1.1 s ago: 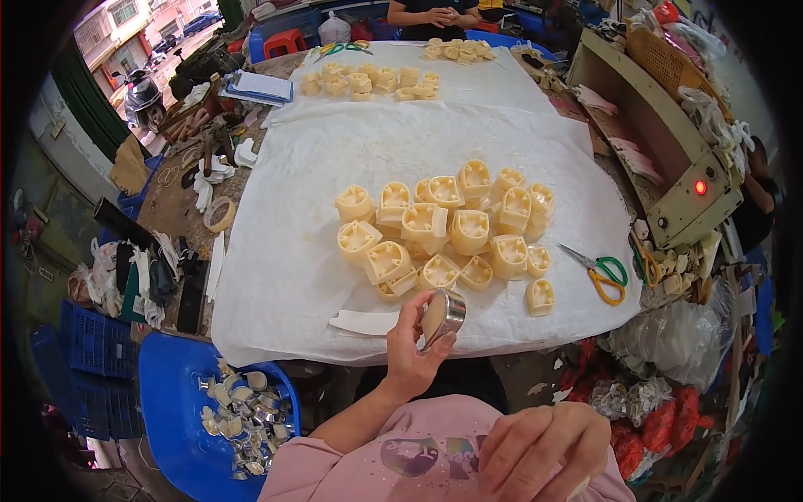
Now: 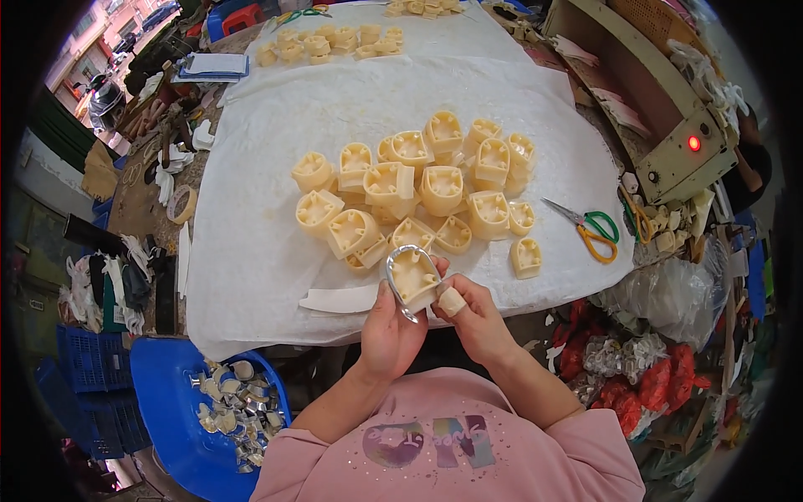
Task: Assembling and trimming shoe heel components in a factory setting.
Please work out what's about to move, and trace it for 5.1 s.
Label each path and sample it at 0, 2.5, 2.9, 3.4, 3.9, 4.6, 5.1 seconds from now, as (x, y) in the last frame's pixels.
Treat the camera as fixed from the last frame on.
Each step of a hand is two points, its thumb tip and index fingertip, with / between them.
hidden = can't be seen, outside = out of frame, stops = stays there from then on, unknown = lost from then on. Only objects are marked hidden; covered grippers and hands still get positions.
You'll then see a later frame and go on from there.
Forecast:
silver-wrapped cream shoe heel: (413, 279) (464, 310) (454, 299) (443, 297) (441, 305) (447, 307) (433, 294)
scissors with green and yellow handles: (585, 225) (585, 225) (579, 218) (573, 316) (526, 338) (527, 340) (533, 343)
left hand: (371, 275)/(420, 251) (472, 339)/(457, 272) (463, 331)/(453, 274) (442, 321)/(444, 271) (438, 321)/(445, 279) (449, 320)/(452, 284) (431, 315)/(432, 268)
right hand: (437, 288)/(429, 303) (498, 293)/(501, 281) (603, 244)/(594, 217) (546, 336)/(556, 291) (500, 376)/(490, 347) (496, 376)/(487, 352) (511, 373)/(507, 337)

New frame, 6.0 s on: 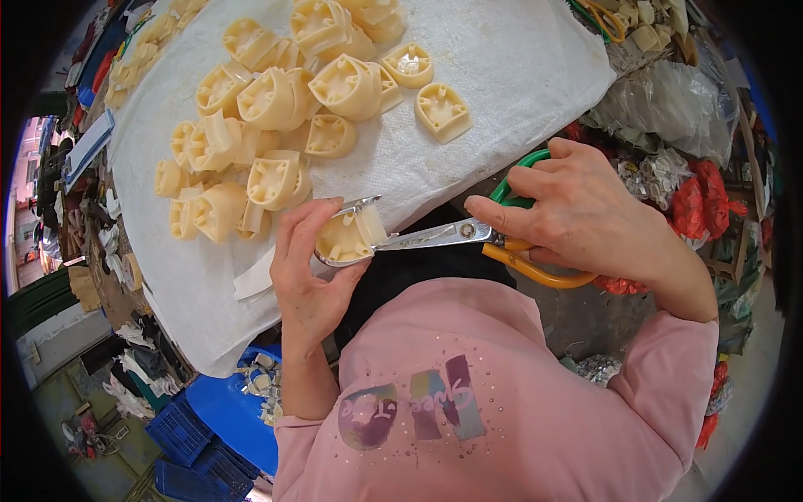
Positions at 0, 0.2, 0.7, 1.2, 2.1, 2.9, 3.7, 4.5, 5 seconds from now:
silver-wrapped cream shoe heel: (349, 235) (352, 234) (354, 222) (387, 191) (386, 199) (402, 186) stops
scissors with green and yellow handles: (492, 231) (494, 231) (505, 168) (525, 147) (494, 113) (573, 85) (512, 18) stops
left hand: (355, 262)/(336, 204) (363, 258)/(340, 204) (362, 250)/(336, 198) (390, 224)/(368, 168) (383, 225)/(372, 176) (405, 213)/(382, 169) stops
right hand: (518, 242)/(491, 205) (518, 236)/(502, 205) (528, 201)/(507, 152) (510, 197)/(479, 113) (465, 143)/(442, 95) (548, 86)/(538, 49) (510, 45)/(520, 15) (515, 47)/(524, 19) (516, 48)/(526, 18)

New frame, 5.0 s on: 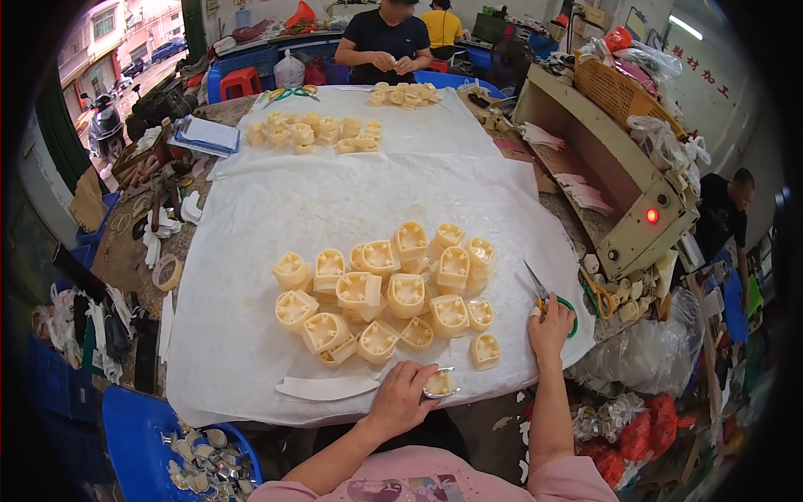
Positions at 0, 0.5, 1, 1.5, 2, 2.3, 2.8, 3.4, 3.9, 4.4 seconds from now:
silver-wrapped cream shoe heel: (439, 383) (440, 384) (440, 386) (442, 382) (441, 379) (442, 380) (436, 385) (373, 380) (359, 381) (338, 376)
left hand: (435, 401)/(436, 369) (434, 403)/(436, 370) (434, 403)/(436, 371) (435, 400)/(437, 369) (436, 397)/(436, 365) (436, 396)/(435, 366) (436, 400)/(428, 371) (387, 406)/(362, 362) (373, 404)/(350, 362) (353, 398)/(320, 362)

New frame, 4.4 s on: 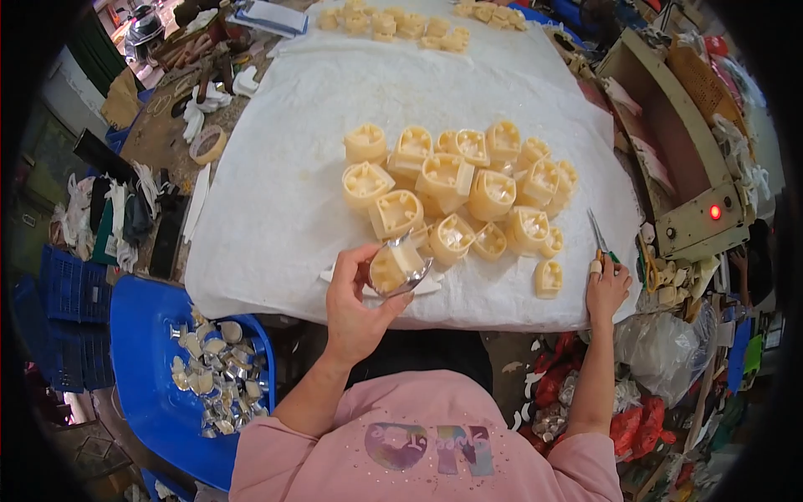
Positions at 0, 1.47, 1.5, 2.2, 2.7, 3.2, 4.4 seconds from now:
silver-wrapped cream shoe heel: (398, 267) (223, 243) (219, 244) hidden hidden hidden hidden
curved silver strip with white backing: (420, 286) (420, 286) (420, 286) (420, 286) (420, 286) (371, 289) (372, 281)
left hand: (410, 296)/(380, 248) (235, 262)/(208, 240) (231, 260)/(203, 238) (230, 323)/(205, 309) (356, 300)/(357, 265) (357, 307)/(361, 270) (355, 301)/(356, 256)
right hand: (596, 272)/(608, 256) (604, 266)/(611, 250) (604, 267)/(611, 250) (602, 268)/(610, 252) (596, 268)/(602, 250) (396, 307)/(386, 283) (398, 293)/(397, 288)

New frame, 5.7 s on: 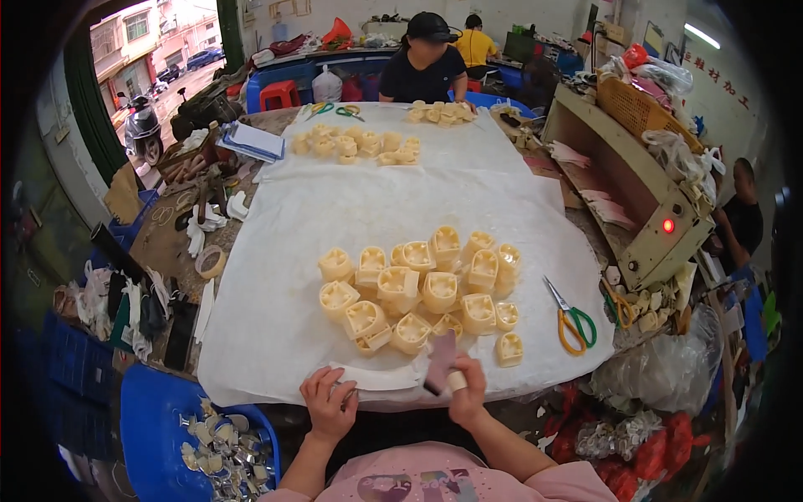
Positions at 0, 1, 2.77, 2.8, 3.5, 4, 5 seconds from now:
curved silver strip with white backing: (420, 392) (404, 400) (401, 404) (401, 404) (405, 403) (408, 401) (417, 401)
right hand: (449, 373)/(449, 365) (443, 384)/(445, 375) (441, 387)/(447, 376) (441, 388)/(447, 377) (443, 387)/(450, 376) (446, 385)/(453, 375) (459, 371)/(462, 366)

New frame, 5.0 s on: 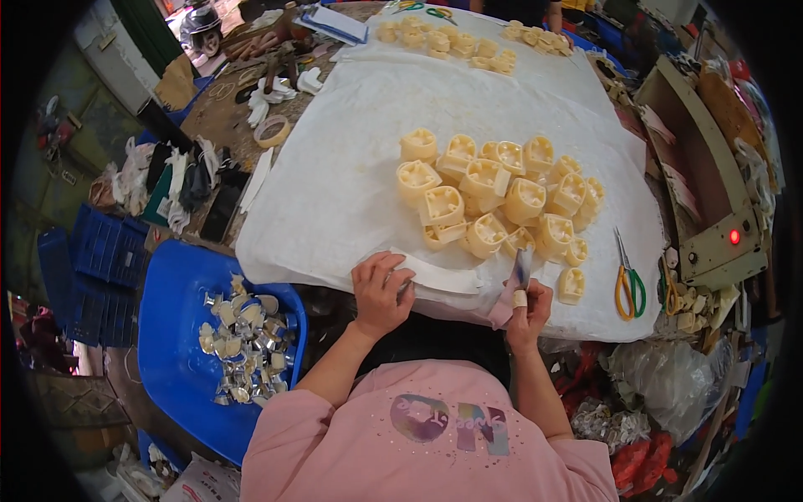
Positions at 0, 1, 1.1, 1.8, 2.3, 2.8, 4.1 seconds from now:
curved silver strip with white backing: (464, 312) (463, 313) (460, 310) (460, 315) (472, 282) (466, 278) (474, 268)
small bare cream shoe heel: (571, 285) (571, 285) (571, 285) (571, 285) (571, 285) (569, 285) (590, 311)
left hand: (407, 285)/(409, 275) (408, 287)/(410, 276) (406, 289)/(407, 279) (402, 293)/(407, 282) (459, 306)/(463, 299) (451, 267)/(477, 269) (461, 259)/(481, 256)
right hand: (517, 293)/(521, 287) (514, 294)/(521, 288) (511, 297)/(518, 292) (510, 300)/(516, 294) (494, 305)/(505, 292) (575, 314)/(573, 290) (582, 318)/(602, 295)

